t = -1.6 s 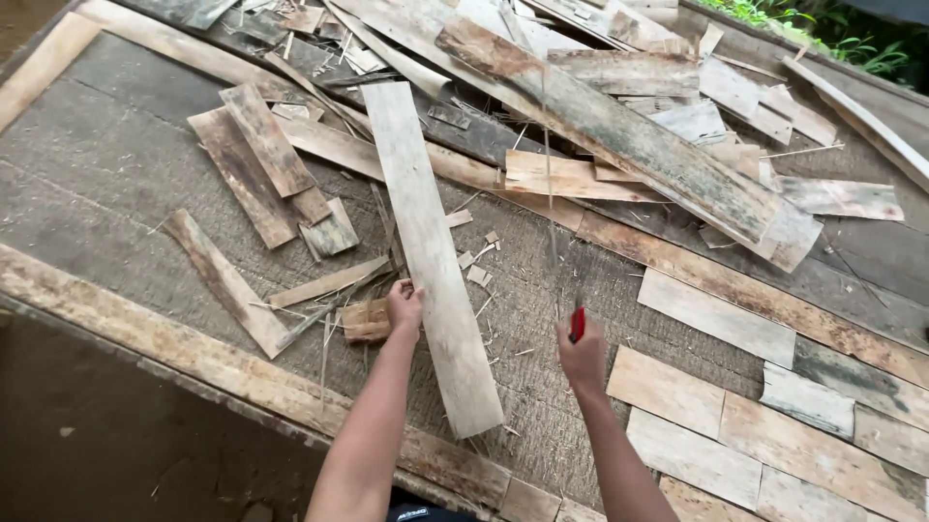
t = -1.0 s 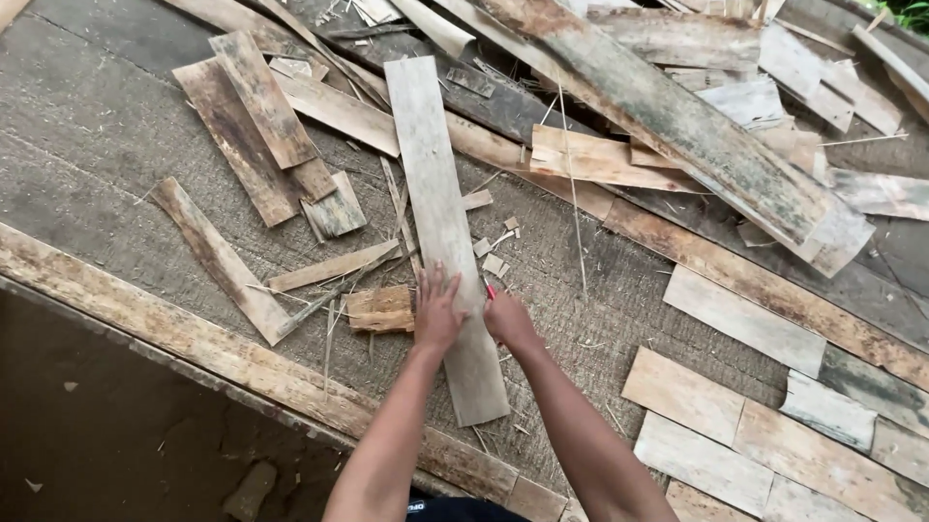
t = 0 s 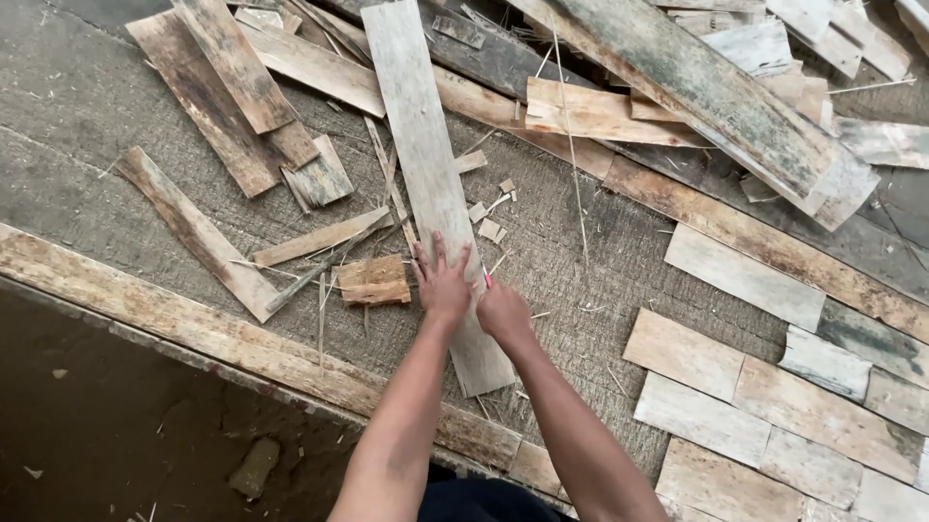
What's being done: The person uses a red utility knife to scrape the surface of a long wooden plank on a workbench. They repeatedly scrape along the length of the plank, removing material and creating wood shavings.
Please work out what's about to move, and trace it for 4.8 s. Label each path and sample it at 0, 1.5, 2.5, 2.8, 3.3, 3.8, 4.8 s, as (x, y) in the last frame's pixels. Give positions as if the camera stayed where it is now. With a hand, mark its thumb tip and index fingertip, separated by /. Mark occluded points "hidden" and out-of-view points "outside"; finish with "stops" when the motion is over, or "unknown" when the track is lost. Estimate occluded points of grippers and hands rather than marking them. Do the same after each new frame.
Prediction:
long pale wooden plank: (436, 196) (435, 203) (439, 199) (442, 201) (439, 198) (442, 217) (633, 70)
red utility knife: (488, 281) (500, 320) (515, 372) (522, 397) (565, 393) (516, 364) (615, 294)
left hand: (476, 285)/(470, 248) (484, 321)/(482, 285) (484, 319)/(480, 282) (484, 320)/(480, 282) (482, 322)/(454, 279) (451, 312)/(440, 279) outside
right hand: (484, 296)/(489, 303) (498, 339)/(500, 343) (512, 391)/(514, 398) (522, 413)/(521, 418) (553, 401)/(558, 404) (493, 381)/(505, 377) (592, 285)/(582, 275)

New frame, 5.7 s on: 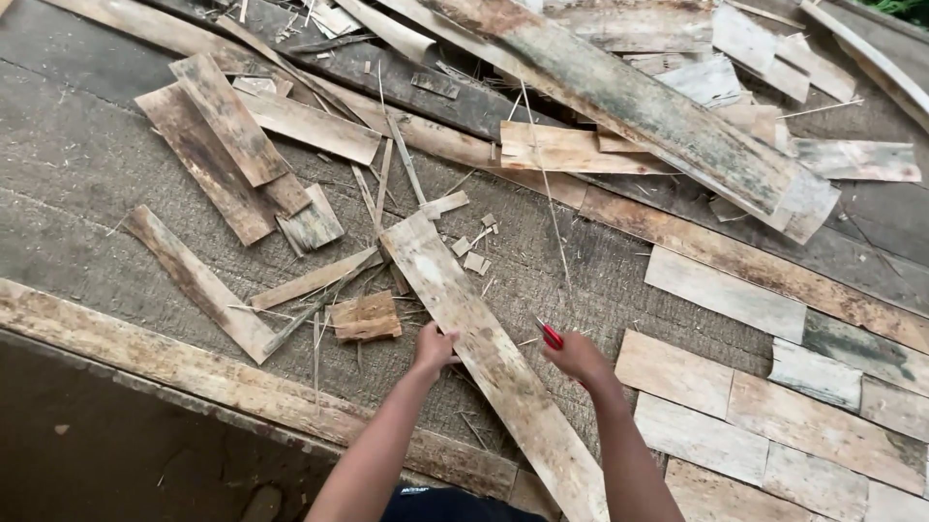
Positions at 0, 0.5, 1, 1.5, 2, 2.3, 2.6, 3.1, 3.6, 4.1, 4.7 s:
long pale wooden plank: (491, 365) (489, 366) (496, 360) (488, 370) (488, 374) (489, 376) (495, 379) (496, 382) (500, 388) (501, 390) (506, 392)
red utility knife: (552, 336) (482, 291) (496, 300) (487, 301) (467, 293) (479, 316) (483, 324) (500, 345) (517, 362) (550, 351) (499, 338)
left hand: (457, 333)/(448, 329) (457, 297)/(452, 271) (465, 311)/(456, 284) (452, 309)/(444, 279) (463, 313)/(449, 278) (464, 312)/(448, 276) (463, 314)/(455, 291) (473, 323)/(458, 290) (486, 351)/(479, 318) (484, 358)/(476, 319) (492, 361)/(477, 318)
right hand: (544, 357)/(556, 365) (478, 307)/(483, 310) (488, 318)/(498, 321) (481, 317)/(487, 326) (459, 308)/(473, 311) (482, 333)/(488, 338) (484, 342)/(490, 346) (508, 361)/(509, 368) (523, 378)/(522, 381) (549, 371)/(550, 374) (497, 350)/(500, 354)

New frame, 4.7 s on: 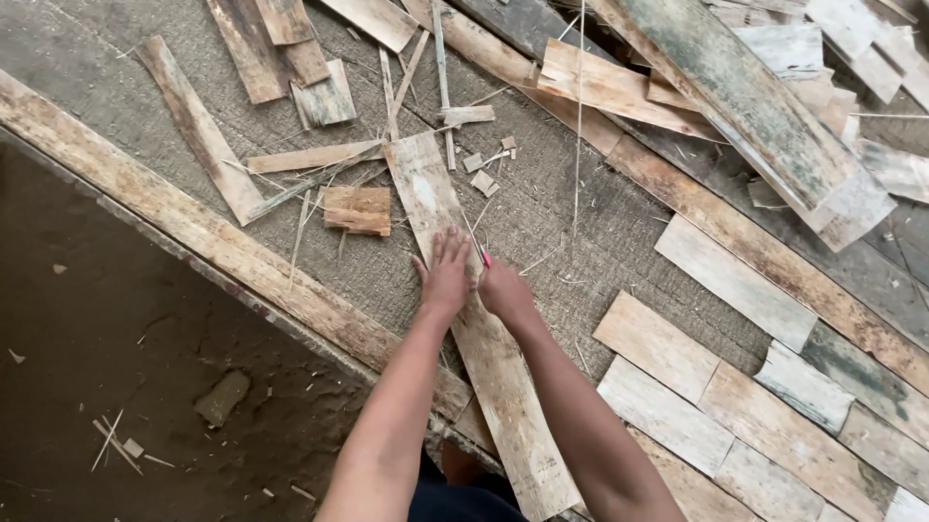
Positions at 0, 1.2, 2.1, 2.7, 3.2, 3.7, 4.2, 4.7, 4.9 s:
red utility knife: (485, 262) (491, 284) (501, 308) (502, 315) (514, 334) (530, 381) (538, 352) (543, 353) (543, 358)
left hand: (473, 288)/(468, 241) (473, 288)/(470, 241) (478, 297)/(475, 259) (490, 313)/(485, 281) (491, 316)/(483, 279) (489, 316)/(482, 279) (494, 324)/(490, 291) (467, 317)/(451, 289) (460, 317)/(437, 295)
right hand: (479, 272)/(483, 280) (491, 304)/(495, 310) (501, 325)/(505, 331) (504, 340)/(506, 342) (512, 350)/(516, 355) (530, 399)/(531, 406) (525, 366)/(529, 371) (528, 372)/(535, 367) (528, 374)/(531, 371)

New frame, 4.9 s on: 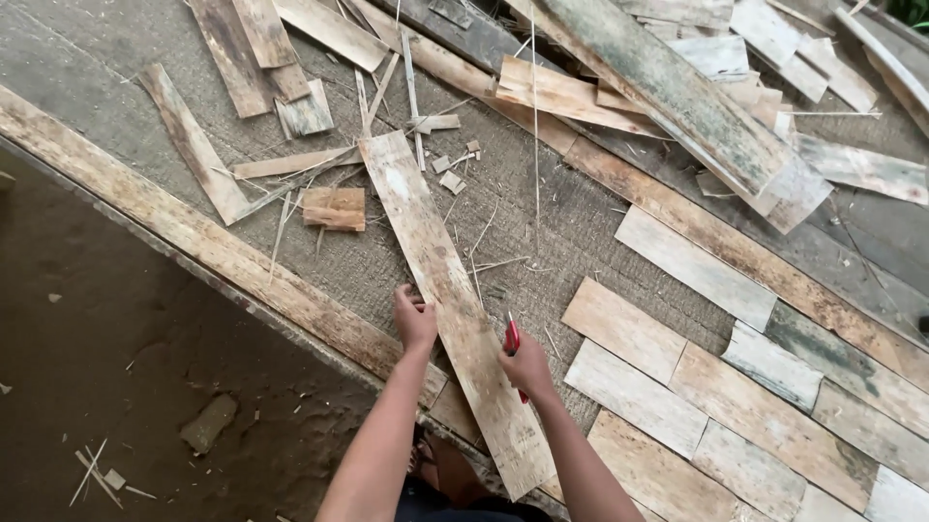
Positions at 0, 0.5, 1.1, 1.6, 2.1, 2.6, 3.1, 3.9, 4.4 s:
long pale wooden plank: (456, 307) (436, 226) (419, 194) (416, 187) (413, 188) (413, 185) (412, 187) (432, 168) (444, 203)
red utility knife: (512, 341) (518, 307) (503, 248) (450, 187) (447, 209) (463, 250) (492, 297) (486, 291) (520, 303)
left hand: (433, 306)/(410, 286) (412, 236)/(403, 225) (396, 188)/(384, 164) (422, 212)/(424, 178) (429, 219)/(424, 181) (426, 218)/(423, 181) (425, 209)/(414, 177) (395, 185)/(400, 178) (421, 207)/(420, 196)
right hand: (499, 357)/(502, 354) (494, 317)/(500, 310) (493, 250)/(492, 258) (443, 198)/(450, 210) (446, 219)/(449, 231) (462, 265)/(465, 276) (474, 308)/(486, 312) (471, 300)/(472, 282) (506, 318)/(502, 316)

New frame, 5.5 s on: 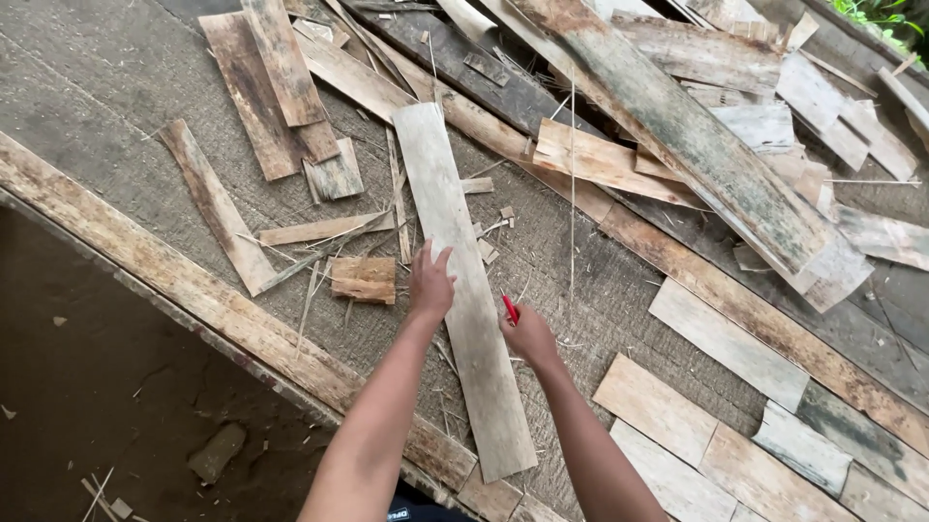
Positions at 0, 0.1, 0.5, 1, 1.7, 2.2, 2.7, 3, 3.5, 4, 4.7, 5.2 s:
long pale wooden plank: (463, 287) (463, 286) (462, 287) (471, 272) (536, 230) (667, 314) (744, 316) (723, 310) (670, 263) (562, 261) (606, 328) (613, 312)
red utility knife: (511, 310) (506, 305) (499, 302) (523, 303) (689, 428) (674, 439) (681, 440) (666, 429) (642, 441) (711, 467) (798, 502) (784, 438)
long thin wood sliver: (573, 191) (573, 191) (573, 191) (573, 191) (573, 191) (574, 186) (515, 142) (491, 151) stops
left hand: (455, 279)/(450, 252) (455, 281)/(450, 252) (452, 274)/(446, 248) (446, 254)/(444, 254) (512, 224)/(521, 223) (583, 267)/(591, 254) (469, 234)/(465, 236) (538, 355)/(574, 347) (516, 278)/(517, 269) (556, 308)/(549, 292) (593, 342)/(585, 341) (615, 345)/(607, 356)
right hand: (497, 327)/(503, 326) (492, 322)/(499, 321) (482, 323)/(493, 313) (500, 317)/(507, 305) (650, 405)/(679, 411) (643, 419)/(649, 416) (655, 414)/(662, 411) (639, 404)/(648, 401) (610, 426)/(620, 418) (683, 446)/(692, 441) (771, 484)/(777, 479) (759, 431)/(761, 425)

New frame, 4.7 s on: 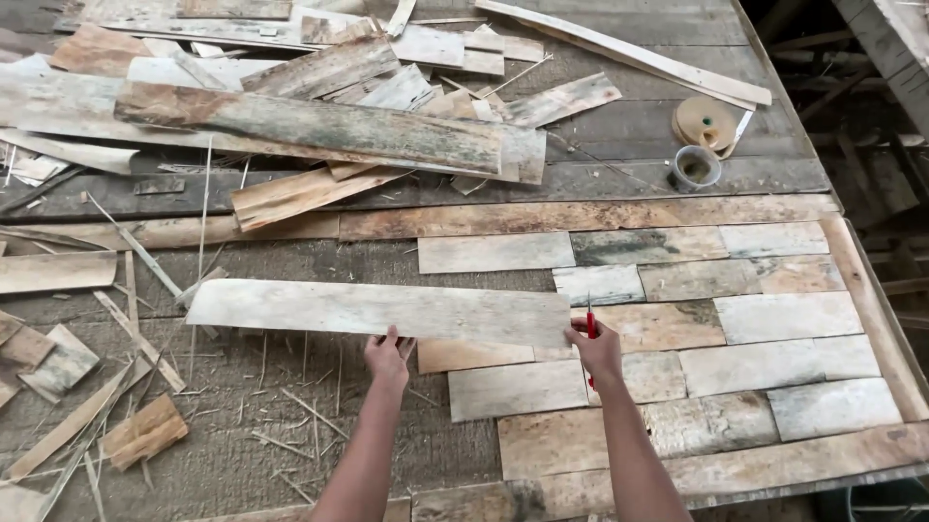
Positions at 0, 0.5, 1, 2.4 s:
long pale wooden plank: (380, 310) (388, 293) (389, 295) (228, 335)
red utility knife: (591, 329) (576, 288) (568, 287) (400, 378)
left hand: (391, 326)/(390, 330) (406, 316)/(406, 329) (390, 316)/(392, 274) (237, 343)/(231, 325)
right hand: (565, 331)/(572, 324) (557, 296)/(559, 291) (557, 300)/(557, 295) (389, 401)/(386, 394)

